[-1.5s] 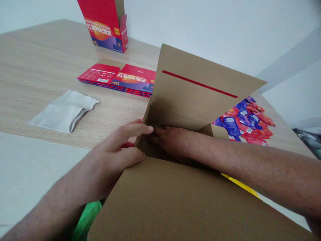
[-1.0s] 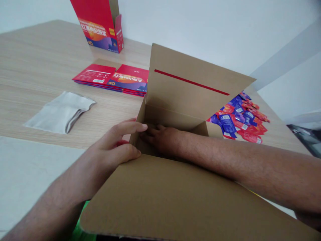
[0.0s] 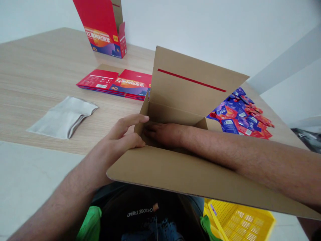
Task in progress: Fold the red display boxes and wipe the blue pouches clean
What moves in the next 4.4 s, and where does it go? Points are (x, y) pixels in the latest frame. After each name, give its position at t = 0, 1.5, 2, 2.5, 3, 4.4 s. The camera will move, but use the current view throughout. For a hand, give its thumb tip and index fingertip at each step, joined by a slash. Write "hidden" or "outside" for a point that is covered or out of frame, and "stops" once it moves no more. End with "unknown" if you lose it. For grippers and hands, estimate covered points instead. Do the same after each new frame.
left hand: (142, 156)/(145, 148) (139, 150)/(143, 149) (140, 150)/(143, 147) (138, 151)/(143, 148) (137, 151)/(143, 148) (141, 151)/(143, 149)
right hand: (153, 140)/(144, 135) (152, 139)/(148, 142) (153, 139)/(148, 140) (153, 139)/(146, 138) (157, 136)/(150, 132) (161, 145)/(147, 128)

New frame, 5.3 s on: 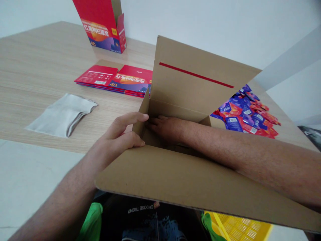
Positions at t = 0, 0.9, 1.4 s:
right hand: (162, 143)/(148, 127) (178, 147)/(164, 146) (190, 154)/(175, 147)

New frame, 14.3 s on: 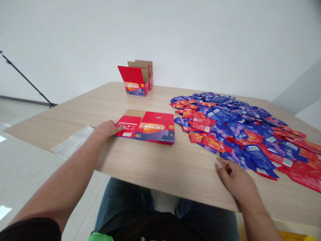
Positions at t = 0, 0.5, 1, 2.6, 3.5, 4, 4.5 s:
red cardboard display box: (145, 126) (146, 124) (146, 121) (181, 141) (186, 150) (187, 158) (184, 156)
right hand: (218, 165)/(219, 161) (218, 165)/(219, 161) (219, 164)/(219, 161) (234, 168)/(236, 157) (264, 173)/(237, 167) unknown

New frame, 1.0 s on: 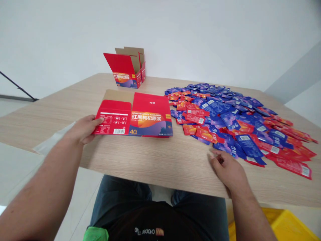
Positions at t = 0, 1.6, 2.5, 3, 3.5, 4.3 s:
red cardboard display box: (135, 115) (173, 134) (178, 144) (178, 152) (176, 150) (178, 165)
left hand: (109, 117)/(105, 121) (149, 147)/(147, 133) (142, 157)/(142, 151) (152, 182)/(146, 159) (137, 177)/(149, 176) (136, 191)/(137, 204)
right hand: (211, 155)/(211, 152) (225, 159)/(227, 148) (254, 166)/(227, 159) unknown

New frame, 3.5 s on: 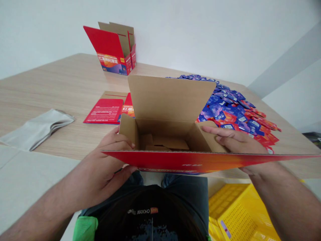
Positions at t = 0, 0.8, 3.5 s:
red cardboard display box: (168, 137) (170, 149) (175, 155)
left hand: (129, 163)/(142, 161) (129, 175)/(130, 186) (135, 173)/(140, 186)
right hand: (211, 135)/(202, 129) (217, 141)/(208, 132) (179, 171)/(162, 167)

